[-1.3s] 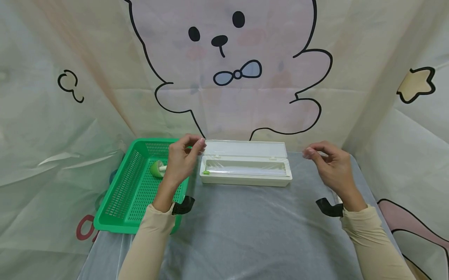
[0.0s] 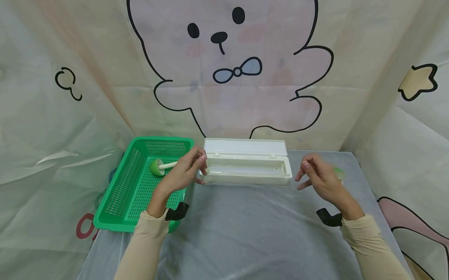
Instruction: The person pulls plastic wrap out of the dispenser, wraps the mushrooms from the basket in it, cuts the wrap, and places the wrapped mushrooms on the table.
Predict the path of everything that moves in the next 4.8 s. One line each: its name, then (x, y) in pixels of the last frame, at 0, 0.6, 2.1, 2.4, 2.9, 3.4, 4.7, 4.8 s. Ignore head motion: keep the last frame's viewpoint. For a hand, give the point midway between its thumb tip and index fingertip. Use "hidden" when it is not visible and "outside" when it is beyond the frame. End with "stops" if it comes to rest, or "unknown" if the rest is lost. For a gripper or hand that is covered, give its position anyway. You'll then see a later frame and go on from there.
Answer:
clear plastic wrap sheet: (251, 172) (249, 194) (245, 210) (246, 206) stops
left hand: (209, 160) (218, 196) (222, 201) (224, 203) (220, 193) (212, 176) (220, 197) (221, 199)
right hand: (306, 167) (291, 194) (273, 214) (278, 215) (278, 214) (278, 210) (278, 209) (278, 205)

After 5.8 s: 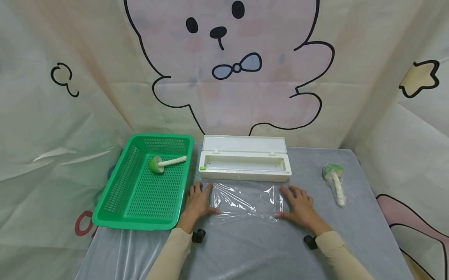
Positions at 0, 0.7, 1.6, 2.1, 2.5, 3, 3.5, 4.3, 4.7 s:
left hand: (219, 199) (218, 201) (218, 200) (223, 183) (193, 162) (164, 153) (157, 155) (157, 159) (157, 163)

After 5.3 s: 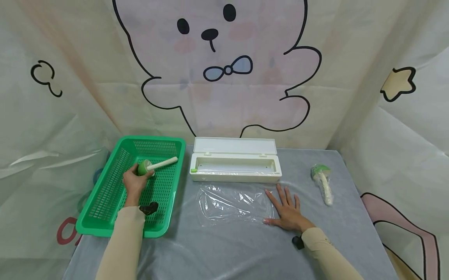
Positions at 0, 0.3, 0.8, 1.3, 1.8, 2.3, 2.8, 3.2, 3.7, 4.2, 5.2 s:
green-capped mushroom with white stem: (154, 166) (154, 166) (153, 165) (153, 165) (152, 159) (155, 155) (182, 157) (209, 168) (229, 186) (235, 197) (235, 199)
left hand: (144, 168) (144, 168) (144, 168) (143, 167) (140, 160) (144, 157) (170, 158) (197, 168) (220, 185) (228, 196) (230, 198)

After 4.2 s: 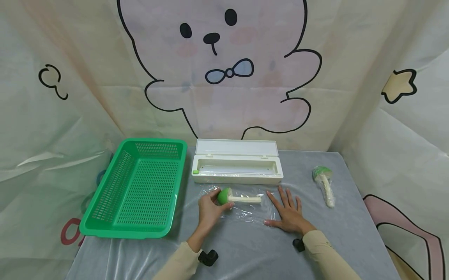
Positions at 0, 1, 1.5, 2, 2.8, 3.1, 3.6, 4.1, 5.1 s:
clear plastic wrap sheet: (239, 205) (239, 205) (239, 204) (239, 204) (239, 201) (240, 200) (240, 198) (240, 196) (239, 189)
left hand: (230, 198) (231, 199) (230, 198) (217, 218) (208, 210) (209, 206) (209, 204) (210, 187) (207, 183)

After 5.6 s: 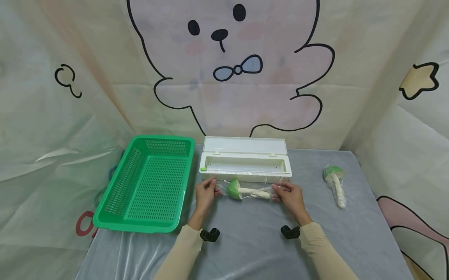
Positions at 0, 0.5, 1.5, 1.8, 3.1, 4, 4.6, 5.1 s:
clear plastic wrap sheet: (247, 189) (248, 189) (247, 181) (248, 177) (251, 166) (252, 162) (253, 163) (253, 170)
green-capped mushroom with white stem: (246, 191) (245, 191) (244, 181) (245, 179) (248, 167) (249, 163) (250, 164) (250, 171)
left hand: (219, 180) (226, 185) (222, 175) (222, 171) (222, 159) (221, 156) (221, 156) (221, 162)
right hand: (277, 186) (275, 188) (278, 179) (280, 175) (286, 165) (289, 160) (291, 160) (291, 167)

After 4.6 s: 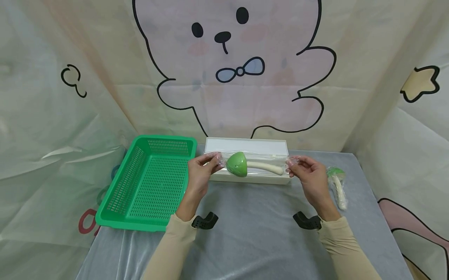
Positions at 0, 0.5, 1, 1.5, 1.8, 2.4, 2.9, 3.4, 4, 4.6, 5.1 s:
clear plastic wrap sheet: (255, 163) (254, 170) (255, 186) (253, 195) (252, 197) (249, 198) (250, 199) (250, 197) (251, 190) stops
green-capped mushroom with white stem: (251, 164) (252, 171) (252, 189) (251, 202) (250, 206) (248, 208) (251, 207) (250, 202) (249, 190) stops
left hand: (223, 156) (223, 162) (226, 178) (232, 196) (234, 203) (230, 197) (239, 200) (241, 199) (243, 192) (244, 191) (244, 189)
right hand: (292, 161) (292, 168) (287, 188) (281, 201) (282, 207) (270, 212) (269, 210) (268, 208) (272, 190) (270, 190) (271, 186)

